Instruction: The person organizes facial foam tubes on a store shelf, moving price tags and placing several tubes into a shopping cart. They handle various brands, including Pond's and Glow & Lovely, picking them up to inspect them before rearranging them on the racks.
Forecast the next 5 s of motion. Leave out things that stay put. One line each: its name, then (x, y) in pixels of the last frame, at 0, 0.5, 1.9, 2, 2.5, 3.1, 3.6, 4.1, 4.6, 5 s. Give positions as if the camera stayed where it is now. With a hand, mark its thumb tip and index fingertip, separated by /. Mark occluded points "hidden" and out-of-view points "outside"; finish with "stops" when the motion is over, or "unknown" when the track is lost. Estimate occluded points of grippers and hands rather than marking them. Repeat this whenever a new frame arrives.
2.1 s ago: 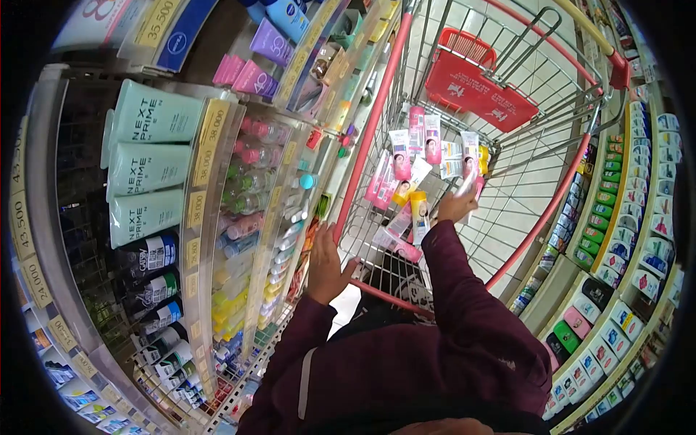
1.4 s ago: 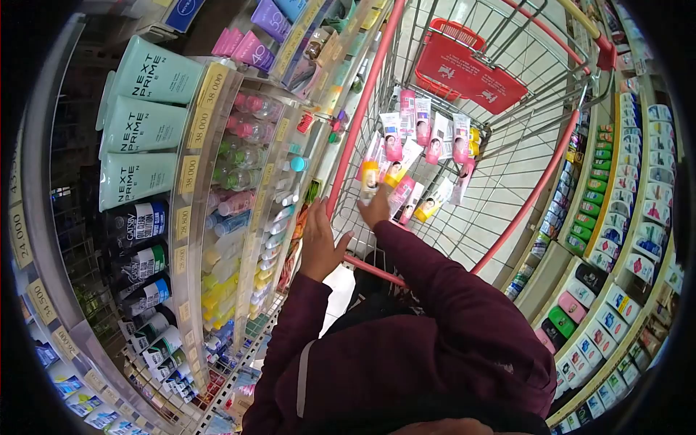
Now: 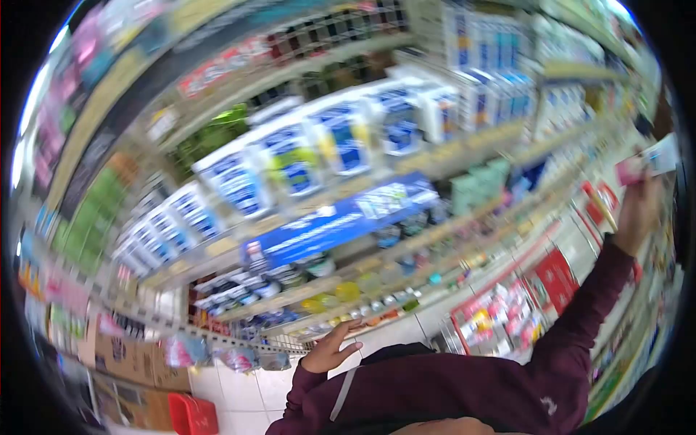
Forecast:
pink and white Glow & Lovely tube: (647, 161) outside hidden hidden hidden hidden hidden hidden hidden hidden
yellow 18.100 price tag: hidden (192, 13) (192, 13) (192, 13) (192, 13) (192, 13) (192, 13) (206, 7) (208, 7) (203, 10)
left hand: (361, 346)/(358, 321) (270, 357)/(261, 333) (260, 347)/(251, 326) (260, 348)/(251, 326) (261, 348)/(252, 326) (263, 349)/(254, 326) (276, 353)/(267, 320) (132, 104)/(105, 73) (154, 48)/(129, 37) (166, 52)/(130, 37)

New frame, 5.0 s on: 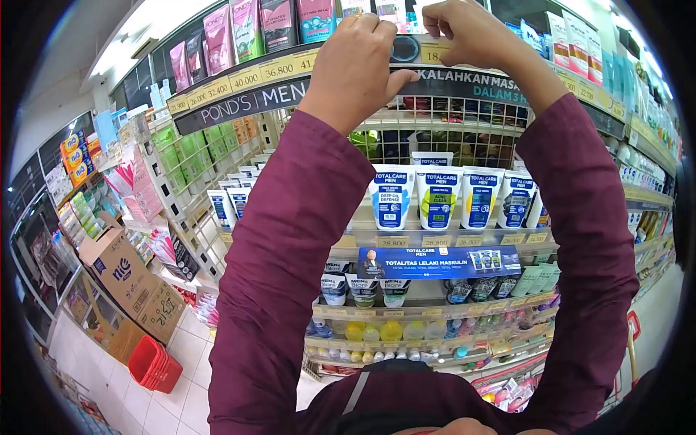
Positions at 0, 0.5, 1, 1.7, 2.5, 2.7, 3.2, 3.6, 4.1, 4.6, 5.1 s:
yellow 18.100 price tag: (435, 54) (435, 54) (413, 50) (400, 51) stops
red-trimmed wire shopping cart: (511, 388) (511, 388) (511, 388) (511, 388) (511, 388) (511, 388) (511, 388) (511, 388) (511, 388) (543, 398) (555, 389)
left hand: (413, 71)/(391, 36) (409, 80)/(386, 40) (397, 85)/(385, 24) (393, 79)/(363, 0) (392, 96)/(377, 10) (395, 90)/(384, 15) (392, 94)/(373, 20) (387, 87)/(356, 7) (312, 298)/(290, 215) (355, 366)/(362, 330) (415, 363)/(416, 336)
right hand: (445, 55)/(445, 39) (447, 50)/(443, 43) (431, 42)/(415, 37) (427, 43)/(401, 39) (427, 45)/(400, 34) (429, 43)/(408, 36) (429, 48)/(409, 38) (428, 55)/(406, 40) (582, 291)/(579, 250) (463, 420)/(474, 419) (486, 414)/(491, 418)

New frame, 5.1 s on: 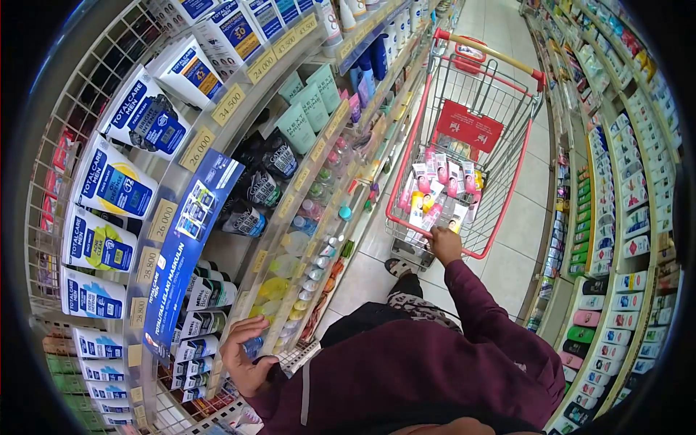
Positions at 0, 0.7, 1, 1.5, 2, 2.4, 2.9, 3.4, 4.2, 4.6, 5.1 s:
red-trimmed wire shopping cart: (459, 158) (452, 127) (312, 330) stops
left hand: (283, 362)/(257, 331) (259, 333)/(223, 304) (245, 304)/(217, 274) (163, 215)/(124, 162) (93, 374)/(71, 364) (177, 426)/(144, 410) (199, 417)/(166, 398) (211, 414)/(179, 397) (202, 412)/(166, 390) unknown
right hand: (427, 238)/(435, 236) (448, 197)/(453, 190) (392, 10)/outside unknown

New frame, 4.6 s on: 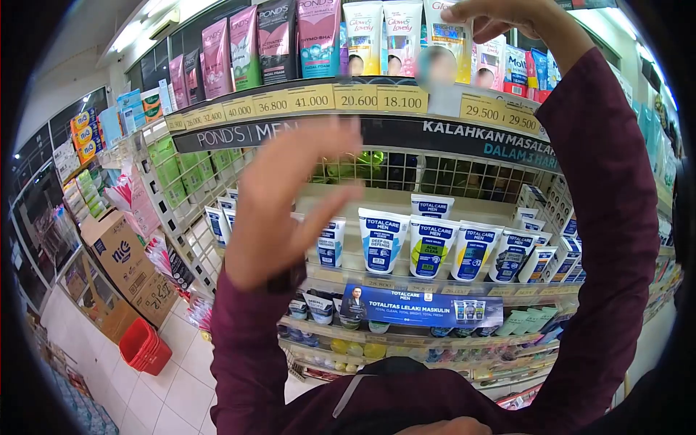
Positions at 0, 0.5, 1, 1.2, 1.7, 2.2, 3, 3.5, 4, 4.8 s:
large yellow and white Glow & Lovely tube: (447, 52) (448, 50) (447, 49) (447, 49) (446, 51) (450, 53) (458, 94) stops
left hand: (359, 189)/(352, 141) (402, 53)/outside (409, 54)/(399, 4) (407, 53)/(396, 4) (397, 47)/outside (415, 78)/(411, 3) (422, 136)/(428, 80) (443, 130)/(426, 83) (435, 145)/(420, 93) (454, 150)/(424, 85)
right hand: (452, 17)/outside (449, 24)/outside (447, 22)/outside (447, 22)/outside (450, 20)/outside (458, 27)/(453, 2) (499, 63)/(506, 39) (503, 115)/(498, 95) (503, 105)/(496, 94) (500, 107)/(495, 92)

